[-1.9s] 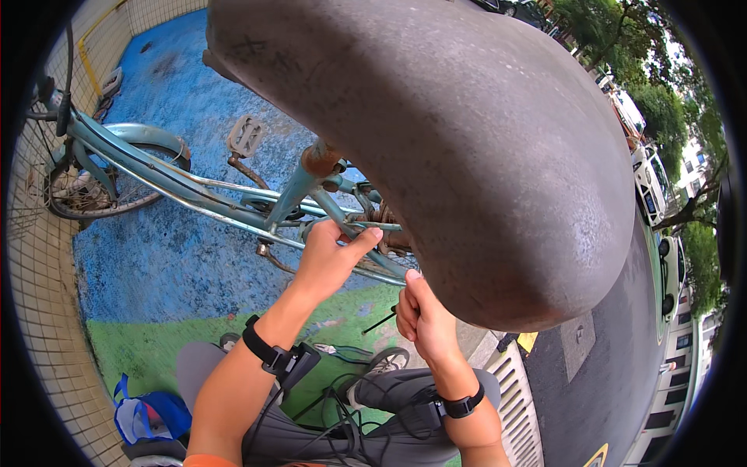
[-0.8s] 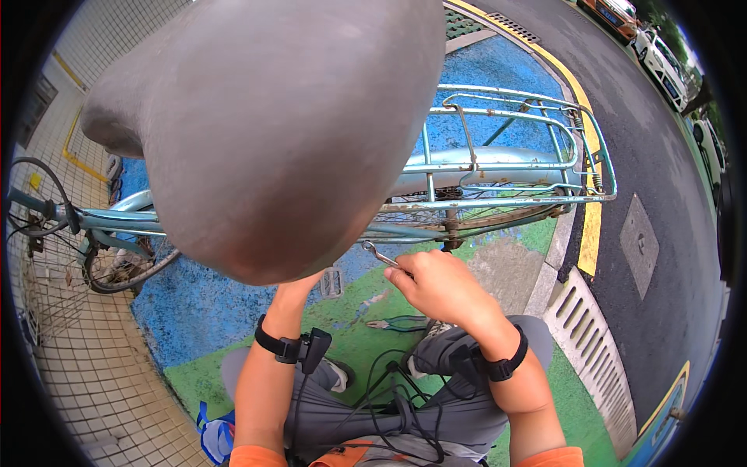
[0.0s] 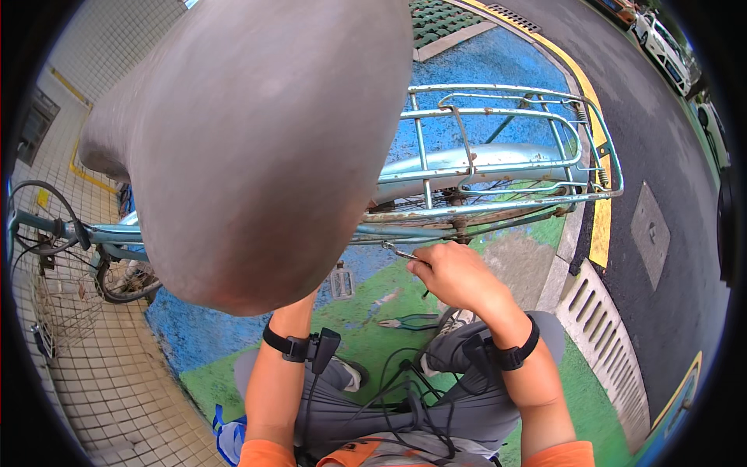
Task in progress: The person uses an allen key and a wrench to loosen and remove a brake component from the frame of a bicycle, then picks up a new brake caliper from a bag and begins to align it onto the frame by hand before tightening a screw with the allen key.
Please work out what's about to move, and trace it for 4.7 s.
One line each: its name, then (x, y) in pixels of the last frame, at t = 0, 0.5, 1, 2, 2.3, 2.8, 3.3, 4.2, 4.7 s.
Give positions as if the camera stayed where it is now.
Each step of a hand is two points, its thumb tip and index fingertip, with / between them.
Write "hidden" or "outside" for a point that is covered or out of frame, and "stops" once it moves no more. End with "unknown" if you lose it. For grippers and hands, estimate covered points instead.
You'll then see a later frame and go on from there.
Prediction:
small silver wrench: (405, 255) (404, 233) (399, 232) (397, 231) (400, 228) (399, 228) (397, 228) (385, 262) (378, 283)
left hand: (347, 214)/(345, 212) (351, 217)/(344, 208) (349, 218)/(346, 211) (352, 217)/(350, 208) (356, 216)/(354, 204) (354, 217)/(350, 207) (350, 217)/(346, 206) (344, 244)/(335, 229) (338, 253)/(327, 257)
right hand: (410, 264)/(425, 271) (398, 221)/(411, 225) (396, 224)/(401, 224) (394, 221)/(395, 220) (396, 220)/(396, 217) (400, 223)/(397, 215) (398, 225)/(399, 221) (389, 274)/(396, 266) (376, 293)/(398, 287)

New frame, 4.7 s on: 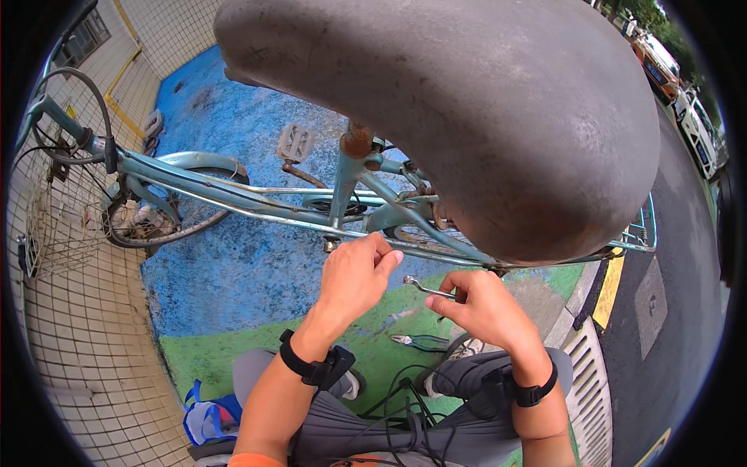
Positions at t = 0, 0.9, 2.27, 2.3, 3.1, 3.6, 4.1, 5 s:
small silver wrench: (433, 292) (457, 251) (483, 221) (484, 220) hidden hidden (429, 256) (229, 318)
left hand: (397, 255)/(382, 257) (396, 255)/(383, 223) (450, 233)/(433, 217) (453, 236)/(435, 217) (414, 258)/(403, 228) (190, 293)/(180, 270) (241, 411)/(240, 408) (275, 411)/(266, 410)
right hand: (432, 301)/(449, 300) (462, 263)/(463, 277) (490, 219)/(476, 238) (491, 219)/(478, 238) (509, 207)/(492, 220) (486, 215)/(475, 231) (432, 260)/(442, 273) (227, 322)/(241, 319)

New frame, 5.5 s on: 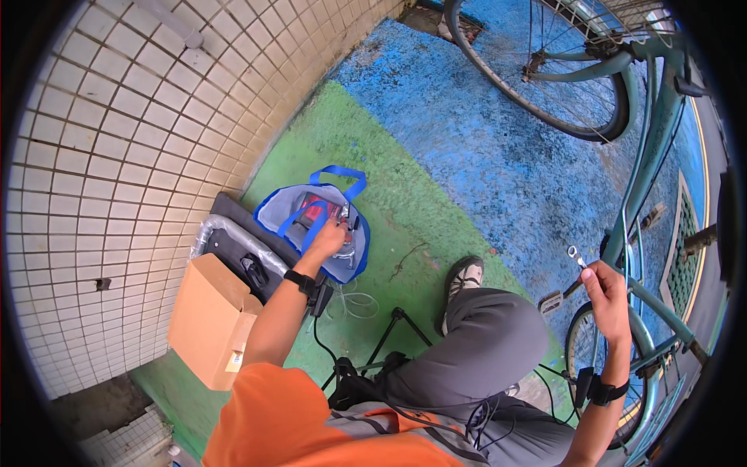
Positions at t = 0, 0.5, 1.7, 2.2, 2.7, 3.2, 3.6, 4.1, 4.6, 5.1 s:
small silver wrench: (582, 264) (608, 300) (608, 362) (607, 353) (592, 347) hidden hidden hidden hidden hidden
silver brake caliper: (348, 237) (342, 232) (607, 341) (594, 334) (587, 335) (596, 337) (604, 345) (602, 353) (609, 355) (611, 352)
left hand: (344, 223)/(342, 223) (353, 191)/(354, 211) (614, 313)/(611, 324) (600, 310)/(597, 320) (593, 315)/(592, 320) (593, 323)/(575, 322) (581, 320)/(588, 304) (587, 348)/(588, 340) (610, 350)/(597, 342) (613, 342)/(594, 351)
right hand: (586, 269)/(587, 285) (606, 307)/(600, 318) (591, 366)/(599, 364) (595, 353)/(601, 351) (582, 349)/(586, 348) (592, 352)/(593, 356) (596, 363)/(597, 365) (599, 369)/(602, 364) stops

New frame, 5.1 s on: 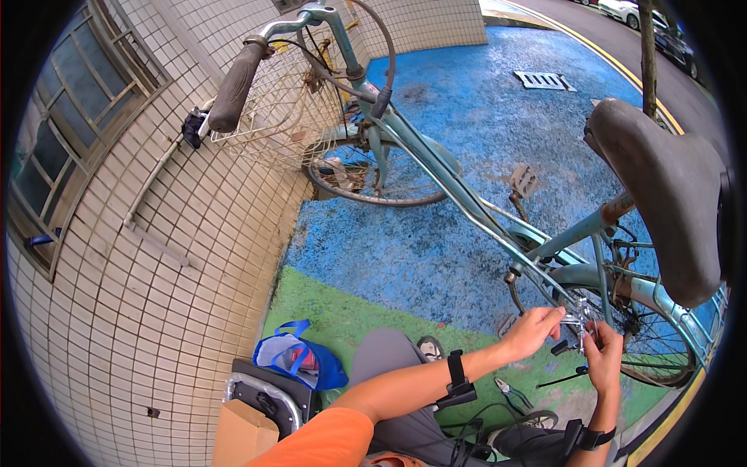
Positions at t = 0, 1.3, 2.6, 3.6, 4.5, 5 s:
small silver wrench: hidden (587, 322) (576, 323) (566, 324) (575, 319) (582, 318)
silver brake caliper: (577, 318) (562, 297) (551, 293) (541, 296) (546, 300) (557, 296)
left hand: (561, 310)/(554, 333) (538, 283)/(532, 311) (524, 284)/(529, 305) (512, 282)/(512, 302) (516, 282)/(515, 301) (523, 287)/(529, 306)
right hand: (586, 337)/(586, 334) (579, 326)/(571, 328) (564, 326)/(559, 326) (554, 328)/(548, 331) (565, 324)/(555, 326) (569, 322)/(563, 319)

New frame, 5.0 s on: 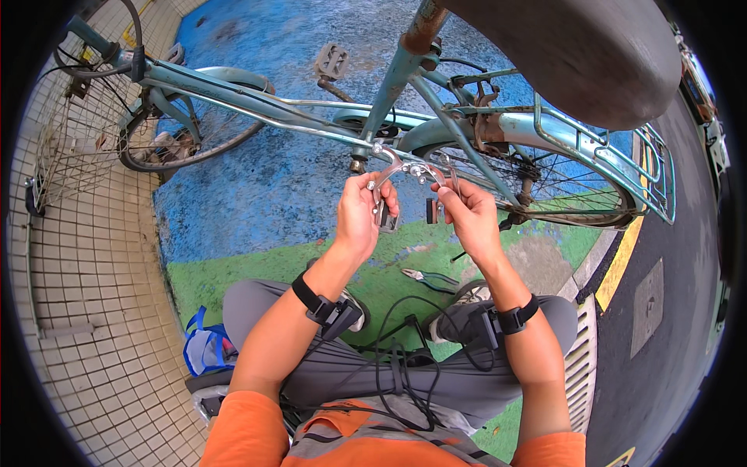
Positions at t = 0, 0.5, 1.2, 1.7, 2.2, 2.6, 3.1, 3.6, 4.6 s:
small silver wrench: (455, 182) (459, 183) (453, 190) (450, 192) (447, 205) (433, 221) (412, 222) stops
silver brake caliper: (411, 168) (412, 166) (414, 179) (411, 187) (417, 197) (414, 202) (411, 204) (415, 200) (420, 194)
left hand: (363, 173)/(379, 191) (373, 174)/(407, 179) (377, 182)/(391, 199) (384, 181)/(398, 192) (403, 196)/(420, 185) (421, 217)/(429, 187) (422, 207)/(428, 187) (418, 198)/(427, 171) (412, 191)/(421, 171)
right hand: (440, 192)/(432, 189) (446, 187)/(438, 185) (450, 199)/(440, 207) (435, 212)/(441, 216) (427, 229)/(438, 231) (408, 246)/(418, 245) (399, 251)/(418, 249) (402, 247)/(419, 241) (408, 244)/(419, 232)

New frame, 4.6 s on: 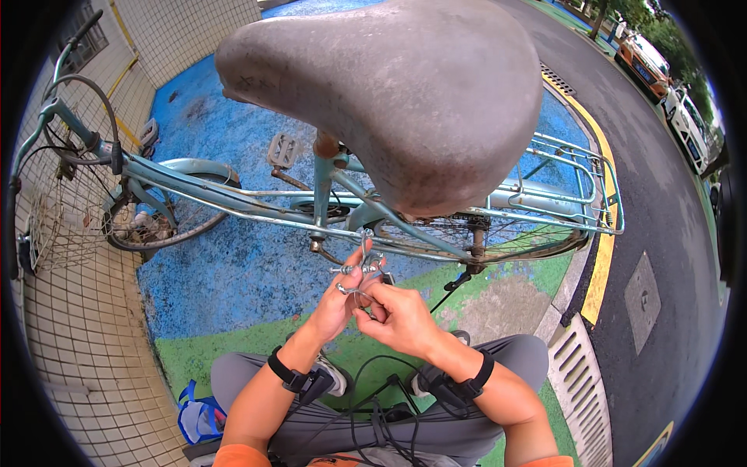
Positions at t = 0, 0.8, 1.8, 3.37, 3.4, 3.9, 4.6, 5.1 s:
small silver wrench: (361, 294) (363, 296) (396, 303) (399, 275) (399, 275) (384, 292) (406, 262) (408, 261)
silver brake caliper: (365, 269) (358, 266) (365, 263) (347, 251) (347, 251) (335, 259) (334, 263) (344, 272)
left hand: (356, 268)/(368, 245) (361, 271)/(360, 242) (367, 265)/(358, 244) (332, 243)/(344, 230) (332, 243)/(344, 230) (311, 247)/(351, 235) (305, 248)/(356, 238) (301, 256)/(365, 242)
right hand: (360, 314)/(368, 303) (358, 311)/(365, 300) (376, 310)/(378, 302) (379, 295)/(381, 280) (378, 295)/(381, 280) (362, 316)/(366, 293) (389, 272)/(389, 264) (389, 271)/(392, 252)

